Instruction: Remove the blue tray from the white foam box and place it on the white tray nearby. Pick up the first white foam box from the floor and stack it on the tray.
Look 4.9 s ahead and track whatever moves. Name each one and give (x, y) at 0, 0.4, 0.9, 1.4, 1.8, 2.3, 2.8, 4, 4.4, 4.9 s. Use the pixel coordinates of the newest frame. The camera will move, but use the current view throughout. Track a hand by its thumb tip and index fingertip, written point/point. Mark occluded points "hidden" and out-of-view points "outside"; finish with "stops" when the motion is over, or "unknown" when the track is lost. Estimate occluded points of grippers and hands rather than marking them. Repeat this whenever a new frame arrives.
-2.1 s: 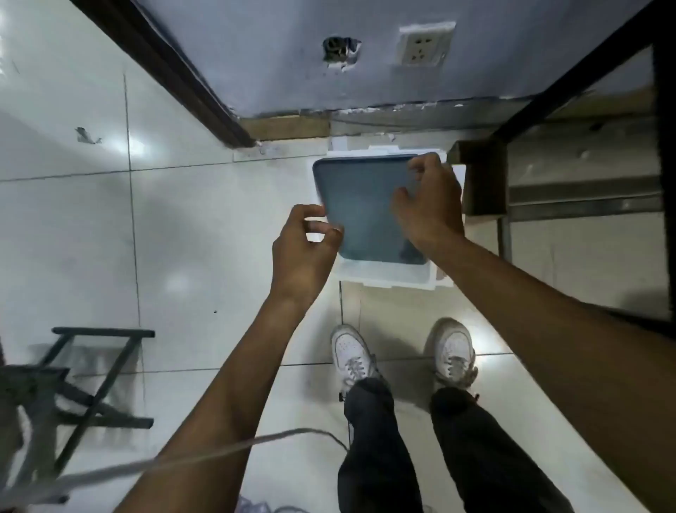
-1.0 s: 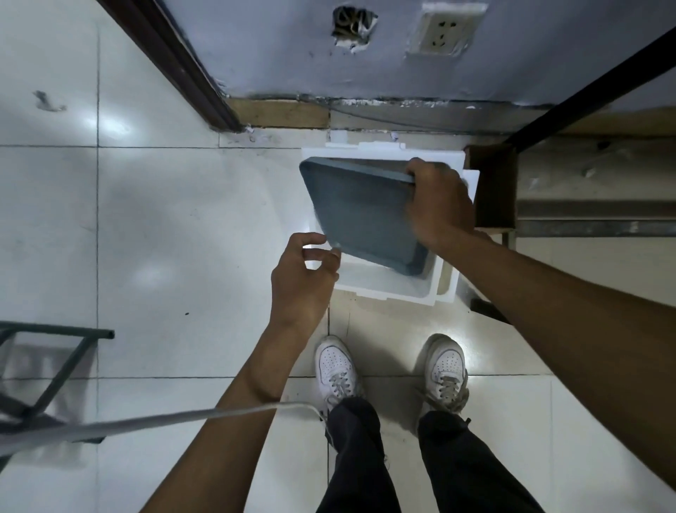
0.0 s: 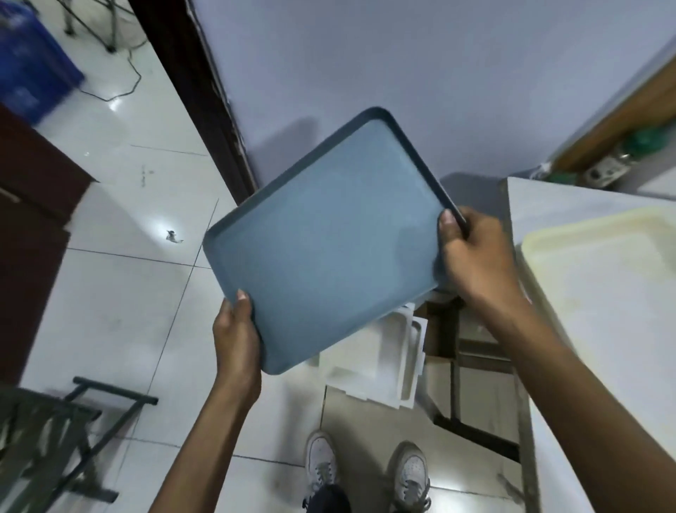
blue tray: (333, 241) (404, 205) outside outside outside (656, 350) (627, 338) (637, 330) (637, 330) hidden
cream-white tray: (613, 317) (613, 317) (613, 317) (613, 317) (613, 317) (562, 335) (563, 328) (633, 325) (633, 325) hidden
left hand: (240, 290)/(258, 284) (213, 206)/(247, 200) (564, 112)/(545, 146) (624, 312)/(582, 270) (643, 342)/(584, 321) (575, 311)/(551, 281) (577, 291)/(547, 271) (419, 297)/(407, 289) (340, 308)/(336, 303) (340, 335)/(335, 330)
right hand: (448, 208)/(432, 225) (668, 187)/(635, 195) outside outside outside outside outside (533, 292)/(529, 272) (405, 312)/(415, 297) (387, 336)/(402, 333)

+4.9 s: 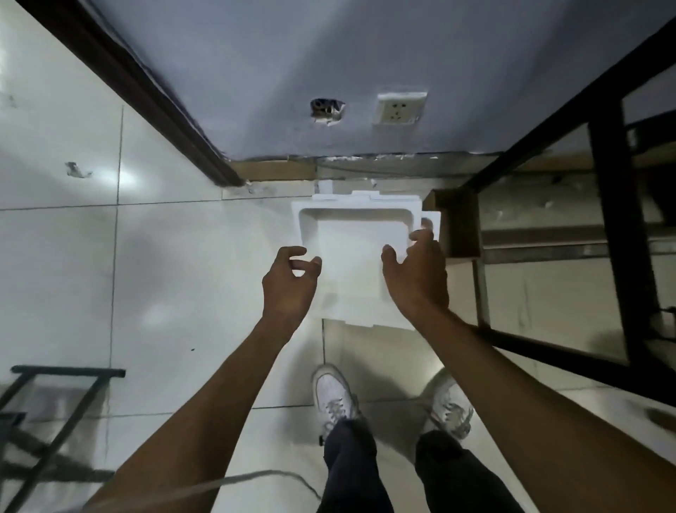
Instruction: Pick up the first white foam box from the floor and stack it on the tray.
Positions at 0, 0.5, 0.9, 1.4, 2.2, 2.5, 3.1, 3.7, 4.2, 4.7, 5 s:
white foam box: (357, 261) (357, 261) (358, 257) (353, 257) (359, 261) (361, 261) (359, 264) (349, 274) (332, 267) (281, 260) (225, 213)
left hand: (316, 257)/(308, 251) (324, 263)/(293, 251) (306, 256)/(299, 252) (294, 256)/(289, 261) (304, 259)/(297, 260) (305, 257)/(298, 259) (304, 260)/(296, 262) (290, 245)/(284, 258) (236, 219)/(255, 245) (110, 163)/(131, 229) outside
right hand: (390, 243)/(411, 235) (401, 259)/(420, 253) (409, 259)/(420, 256) (412, 254)/(420, 253) (419, 259)/(427, 257) (419, 259)/(430, 260) (412, 262)/(421, 257) (412, 248)/(422, 250) (416, 211)/(417, 219) (429, 143)/(422, 188) outside/(506, 55)

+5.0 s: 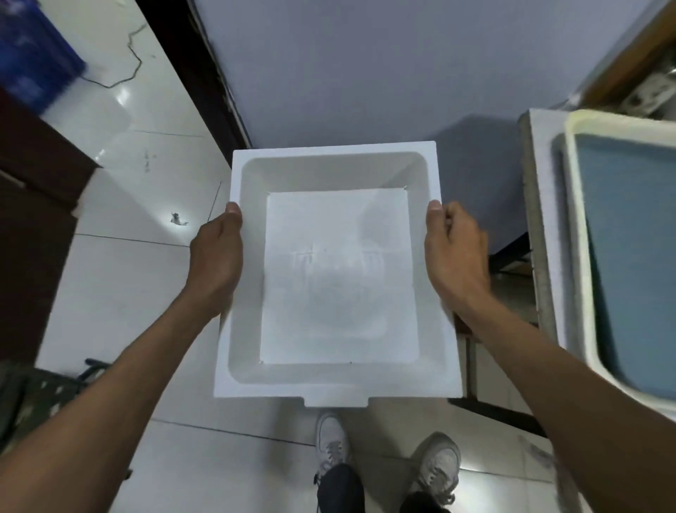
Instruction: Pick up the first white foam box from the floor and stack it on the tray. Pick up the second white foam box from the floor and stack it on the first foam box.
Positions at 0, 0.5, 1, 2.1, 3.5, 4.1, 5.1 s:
white foam box: (338, 271) (377, 227) (473, 182) (519, 279) (527, 256) (528, 263) (637, 245)
left hand: (229, 201)/(247, 230) (208, 41)/(261, 101) unknown
right hand: (438, 201)/(434, 233) outside/(630, 99) unknown

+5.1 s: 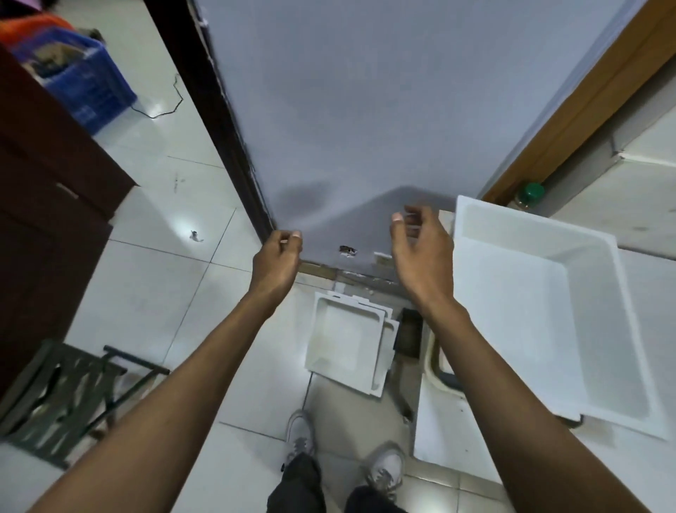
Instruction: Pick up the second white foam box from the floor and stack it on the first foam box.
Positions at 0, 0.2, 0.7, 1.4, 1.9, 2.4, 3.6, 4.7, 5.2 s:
white foam box: (346, 342) (346, 342) (346, 342) (346, 342) (344, 333) (342, 330) (288, 298) (311, 193) (400, 126)
left hand: (297, 230)/(301, 236) (289, 253)/(291, 256) (302, 297)/(300, 299) (325, 320)/(317, 317) (323, 324)/(314, 322) (312, 310)/(307, 319) (232, 257)/(245, 272) (218, 217)/(210, 249) outside
right hand: (398, 213)/(404, 207) (363, 243)/(371, 238) (348, 302)/(354, 303) (362, 335)/(371, 334) (373, 341)/(383, 341) (376, 334)/(382, 334) (349, 263)/(347, 284) (397, 187)/(391, 191) (542, 90)/(561, 102)

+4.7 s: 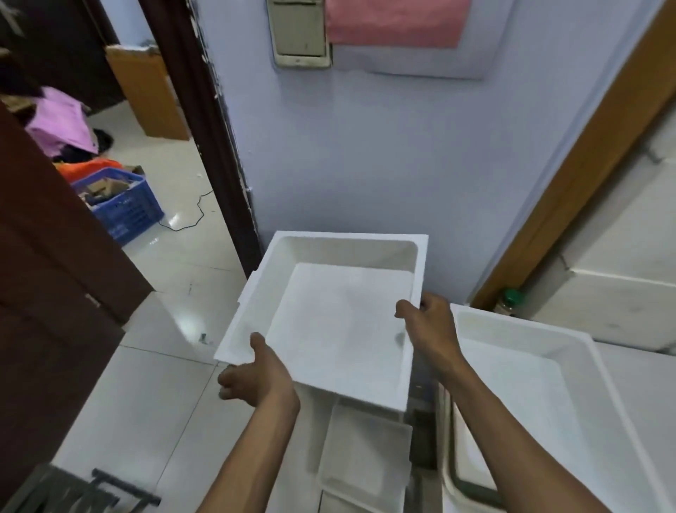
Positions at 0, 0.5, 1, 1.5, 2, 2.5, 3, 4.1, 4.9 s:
white foam box: (333, 315) (391, 284) (484, 346) (553, 280) (563, 357) (534, 390) (526, 398) (522, 403) (522, 403)
left hand: (255, 335)/(244, 362) (333, 190)/(295, 161) (450, 205)/(416, 215) (467, 215)/(452, 246) (475, 289)/(467, 307) (461, 323)/(461, 344) (458, 341)/(464, 372) (459, 351)/(447, 354) (400, 322)/(390, 331)
right hand: (399, 307)/(395, 311) (487, 256)/(500, 265) (625, 257)/(652, 271) outside outside (670, 386)/outside (654, 397)/(668, 437) (627, 408)/(632, 408) (537, 335)/(546, 333)

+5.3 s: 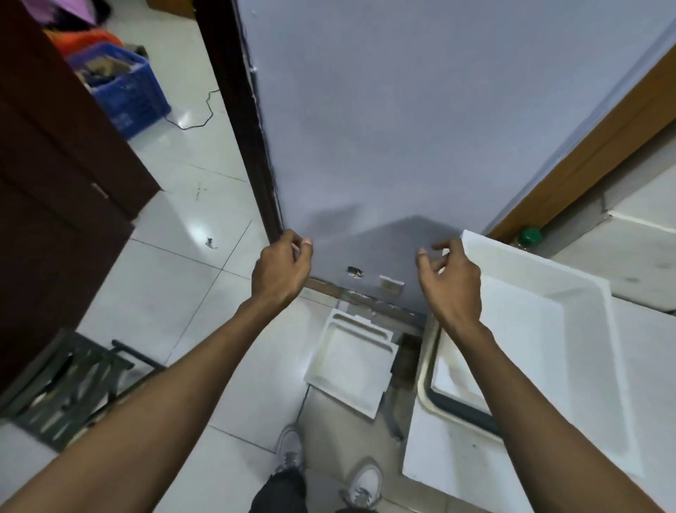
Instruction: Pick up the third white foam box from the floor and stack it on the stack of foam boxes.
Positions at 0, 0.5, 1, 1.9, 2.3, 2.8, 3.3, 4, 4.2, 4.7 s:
white foam box: (351, 366) (351, 366) (351, 366) (351, 366) (351, 366) (340, 353) (335, 344) (309, 332) (302, 329) (295, 321)
left hand: (307, 236)/(303, 247) (293, 274)/(288, 282) (316, 301)/(314, 307) (326, 349)/(319, 351) (327, 373)/(315, 374) (327, 385)/(328, 387) (320, 377)/(325, 376) (289, 351)/(290, 355) (279, 345)/(281, 349) (265, 307)/(268, 309)
right hand: (424, 248)/(433, 246) (354, 270)/(366, 268) (357, 307)/(365, 309) (348, 329)/(353, 330) (351, 331)/(357, 330) (360, 333)/(360, 328) (363, 322)/(358, 321) (349, 306)/(346, 302) (343, 302)/(343, 297) (350, 286)/(357, 288)

